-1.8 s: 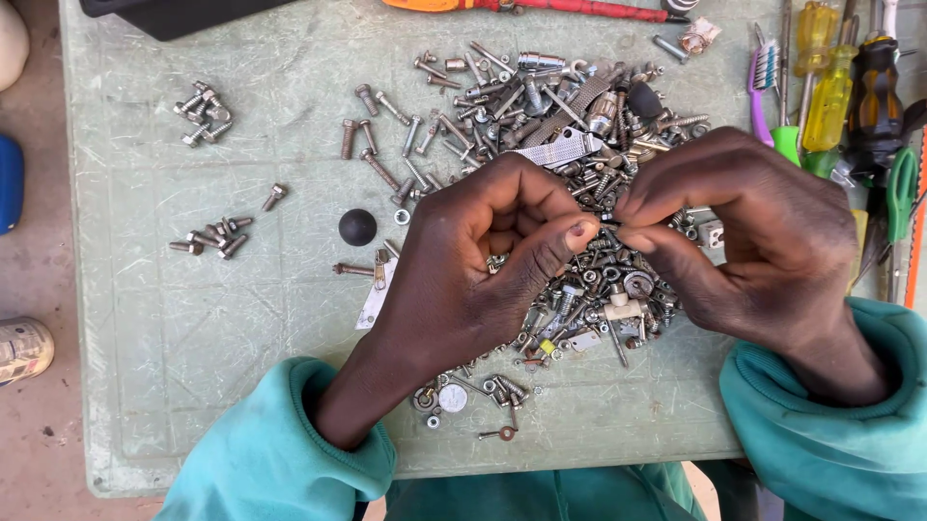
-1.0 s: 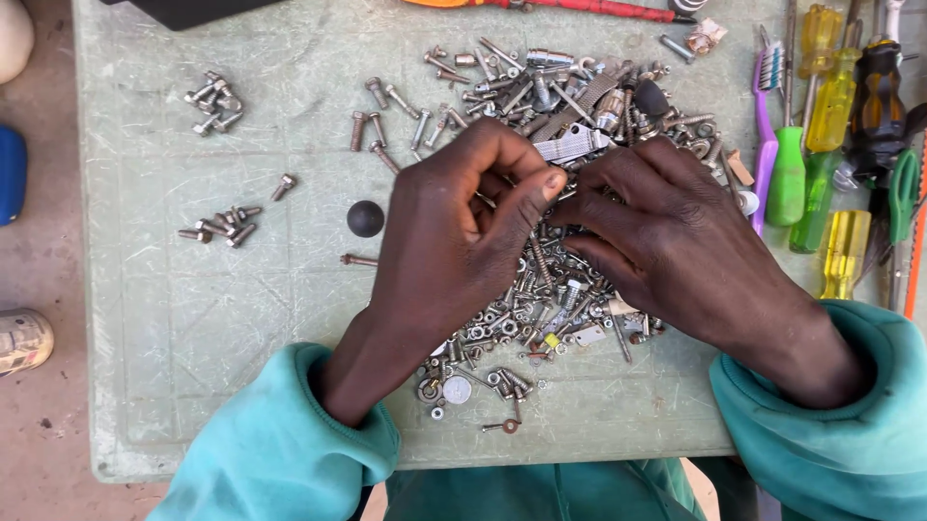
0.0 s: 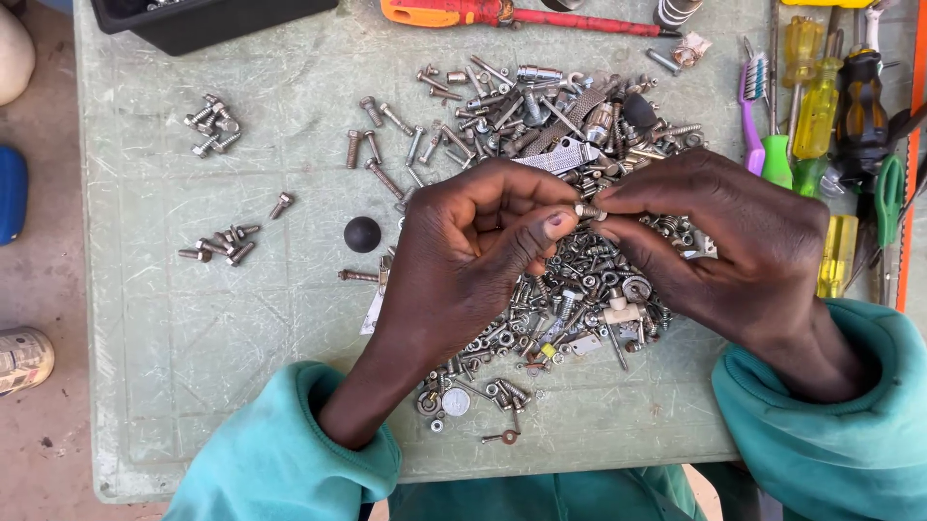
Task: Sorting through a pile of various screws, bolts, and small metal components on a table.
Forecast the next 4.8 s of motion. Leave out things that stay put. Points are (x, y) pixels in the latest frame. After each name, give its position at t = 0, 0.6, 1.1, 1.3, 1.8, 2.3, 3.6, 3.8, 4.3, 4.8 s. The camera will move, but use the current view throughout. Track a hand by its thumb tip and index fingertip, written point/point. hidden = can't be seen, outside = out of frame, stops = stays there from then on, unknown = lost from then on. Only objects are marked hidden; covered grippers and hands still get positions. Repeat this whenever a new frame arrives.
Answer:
short hex bolt: (588, 211) (588, 222) (592, 223) (597, 237) (596, 229) (595, 229) (602, 235) stops
small silver hex nut: (598, 214) (588, 222) (589, 224) (598, 237) (604, 229) (595, 230) (605, 237) stops
left hand: (571, 219)/(574, 206) (582, 238)/(586, 215) (584, 236)/(589, 220) (583, 254)/(607, 222) (587, 242)/(598, 216) (590, 239)/(600, 220) (604, 248)/(605, 224) (598, 246)/(595, 217) (595, 248)/(603, 227) (594, 253)/(598, 226)
right hand: (591, 227)/(609, 198) (621, 222)/(606, 240) (632, 244)/(611, 215) (623, 210)/(614, 282) (629, 244)/(600, 233) (622, 243)/(617, 220) (649, 238)/(623, 253) (635, 249)/(615, 225) (645, 245)/(618, 226) (634, 251)/(616, 222)

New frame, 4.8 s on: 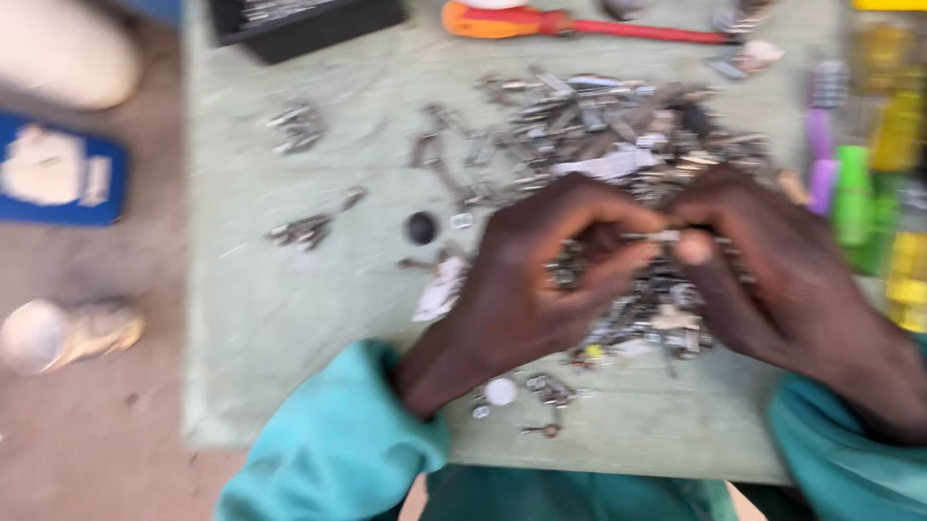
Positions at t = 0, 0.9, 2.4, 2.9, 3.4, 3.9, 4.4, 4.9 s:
short hex bolt: (650, 236) (650, 236) (655, 251) (653, 245) (649, 247) (325, 176) hidden hidden
small silver hex nut: (663, 236) (660, 237) (669, 252) (667, 246) (476, 206) (331, 176) hidden hidden
left hand: (648, 251)/(654, 225) (646, 251)/(657, 225) (654, 255)/(668, 237) (663, 251)/(666, 237) (663, 257)/(667, 232) (315, 185)/(315, 171) (255, 253)/(271, 235) (315, 270)/(317, 253)
right hand: (689, 252)/(671, 224) (674, 254)/(663, 231) (701, 236)/(690, 286) (693, 254)/(673, 256) (685, 253)/(678, 283) (649, 257)/(648, 253) stops

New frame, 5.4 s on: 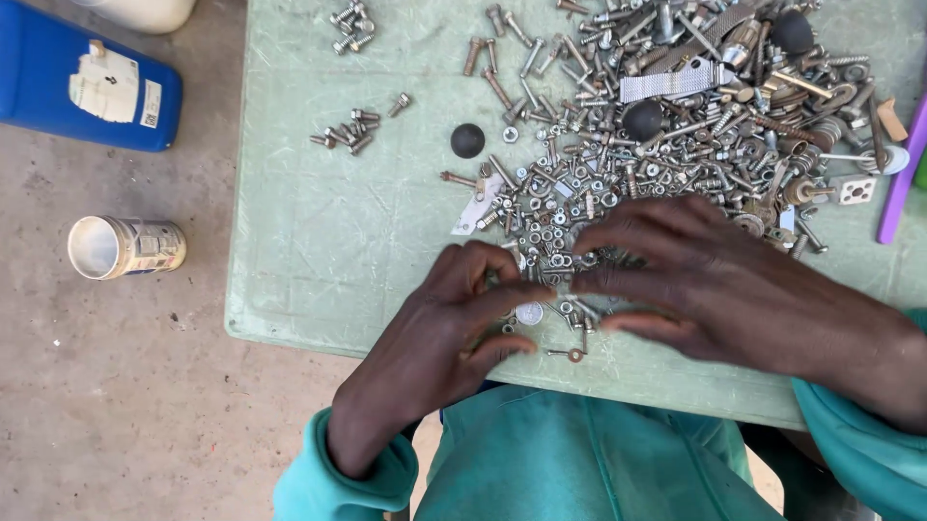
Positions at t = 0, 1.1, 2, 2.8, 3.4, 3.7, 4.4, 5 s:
steel hex bolt: hidden hidden hidden hidden hidden hidden (377, 154) (687, 61)
left hand: (539, 346)/(552, 294) (487, 263)/(517, 245) (445, 248)/(446, 224) (353, 118)/(359, 117) (351, 138)/(349, 130) (357, 118)/(364, 111) (346, 189)/(370, 160) (677, 68)/(699, 39)
right hand: (604, 335)/(573, 288) (632, 256)/(584, 234) (593, 288)/(590, 265) (702, 160)/(696, 129) (692, 165)/(686, 136) (693, 165)/(690, 137) (697, 162)/(692, 123) (728, 83)/(736, 51)

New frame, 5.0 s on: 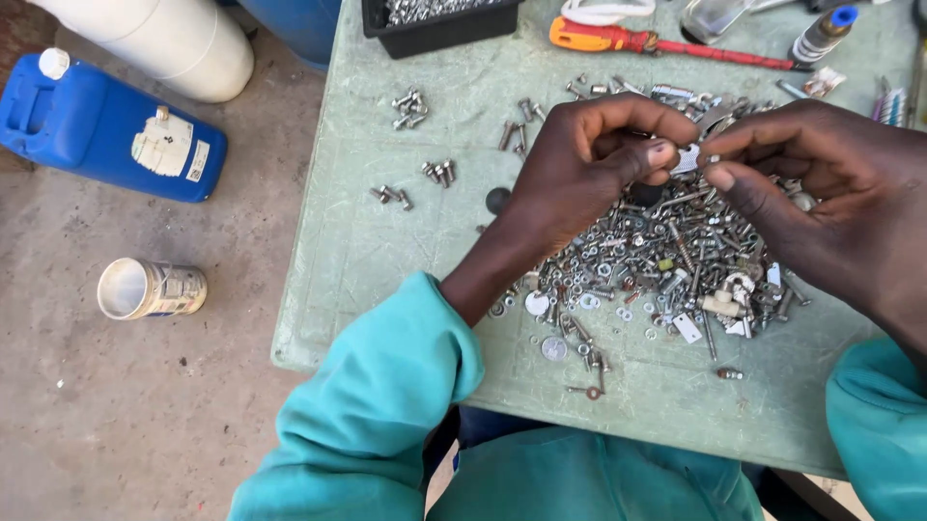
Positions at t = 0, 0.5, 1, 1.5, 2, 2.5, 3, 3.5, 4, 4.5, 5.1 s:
steel hex bolt: (676, 151) (678, 157) (708, 185) (699, 194) (707, 191) (705, 189) (703, 189) (707, 202) (697, 175) (698, 181) (699, 189)
steel hex nut: (713, 159) (699, 185) (737, 191) (708, 196) (719, 191) (717, 192) (713, 189) (710, 182) (705, 173) (701, 182) (702, 191)
left hand: (670, 156)/(684, 136) (662, 174)/(663, 150) (665, 192)/(672, 174) (687, 199)/(678, 188) (696, 198)/(680, 188) (699, 202)/(682, 190) (699, 200)/(680, 195) (698, 203)/(692, 213) (689, 187)/(676, 186) (685, 185)/(677, 186) (694, 198)/(682, 186)
right hand: (708, 168)/(712, 146) (700, 203)/(713, 164) (733, 203)/(729, 187) (699, 215)/(711, 180) (720, 199)/(716, 176) (725, 201)/(724, 180) (715, 198)/(711, 174) (724, 189)/(721, 219) (789, 162)/(711, 199) (795, 165)/(698, 204) (705, 200)/(704, 177)

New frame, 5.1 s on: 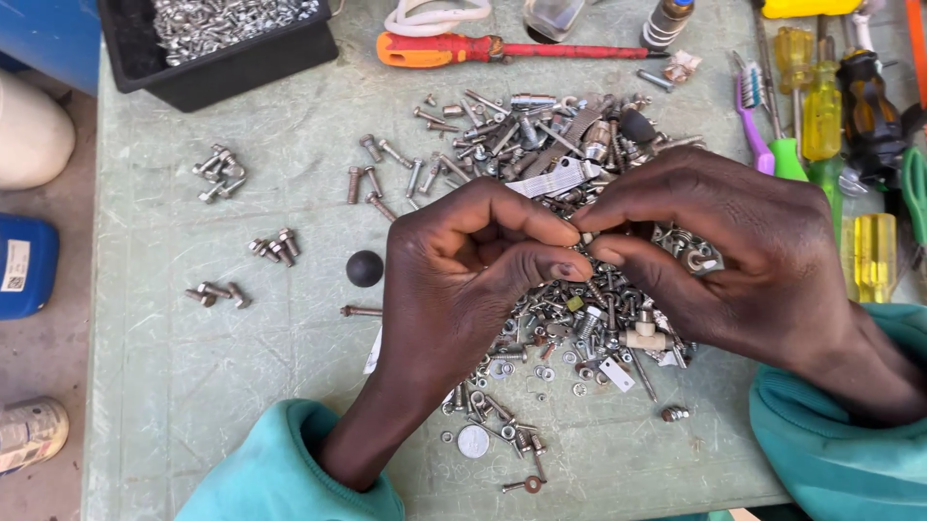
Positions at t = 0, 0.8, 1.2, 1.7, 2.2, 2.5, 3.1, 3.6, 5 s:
steel hex bolt: (582, 234) (596, 215) (581, 209) (601, 231) (597, 242) (596, 239) (594, 234) (593, 247) (221, 284)
steel hex nut: (587, 237) (604, 212) (588, 212) (612, 232) hidden hidden hidden hidden (226, 281)
left hand: (579, 250)/(561, 234) (578, 238)/(570, 222) (559, 225)/(554, 208) (591, 251)/(571, 254) (584, 246)/(571, 251) (583, 249)/(568, 260) (582, 246)/(569, 254) (575, 229)/(566, 277) (191, 280)/(202, 279)
right hand: (592, 247)/(585, 217) (646, 212)/(617, 203) (619, 234)/(597, 186) (610, 248)/(607, 218) (610, 260)/(607, 237) (605, 262)/(605, 247) (602, 254)/(602, 225) (605, 256)/(615, 231) (574, 255)/(569, 216)

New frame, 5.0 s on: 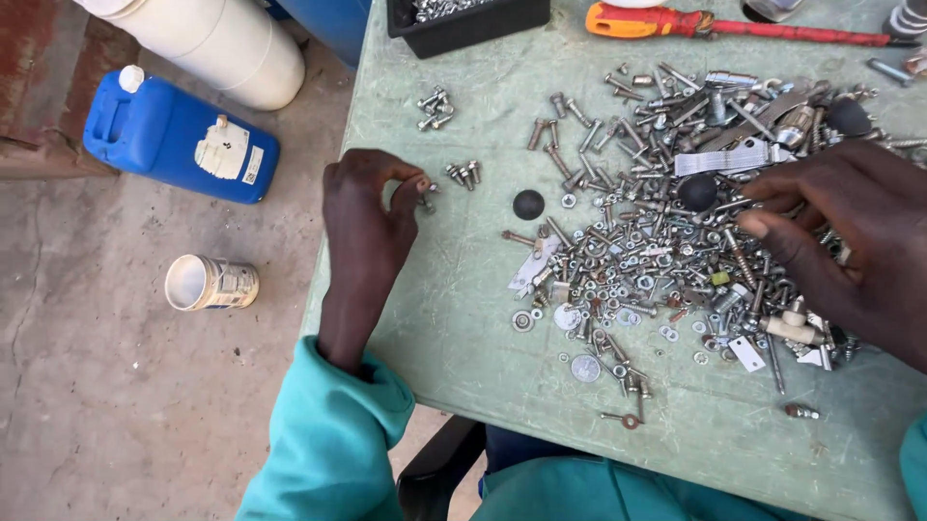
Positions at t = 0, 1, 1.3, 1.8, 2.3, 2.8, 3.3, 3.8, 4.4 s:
dull steel hex bolt: (426, 204) (501, 196) (534, 192) (668, 136) (671, 163) (695, 154) (751, 183) (740, 184) (771, 191)
small steel nut: hidden hidden hidden hidden hidden (823, 160) (775, 165) (748, 174) (782, 170)
left hand: (417, 178)/(424, 180) (439, 226)/(445, 216) (526, 199)/(532, 190) (633, 160)/(653, 135) (639, 164)/(661, 149) (698, 161)/(707, 138) (736, 179)/(734, 166) (724, 182)/(721, 177) (732, 190)/(730, 184)
right hand: (750, 225)/(755, 188) (698, 326)/(634, 305) (693, 308)/(631, 293) (624, 305)/(600, 283) (629, 302)/(629, 287) (837, 162)/(810, 150) (788, 174)/(769, 148) (766, 187)/(765, 162) (793, 193)/(804, 162)

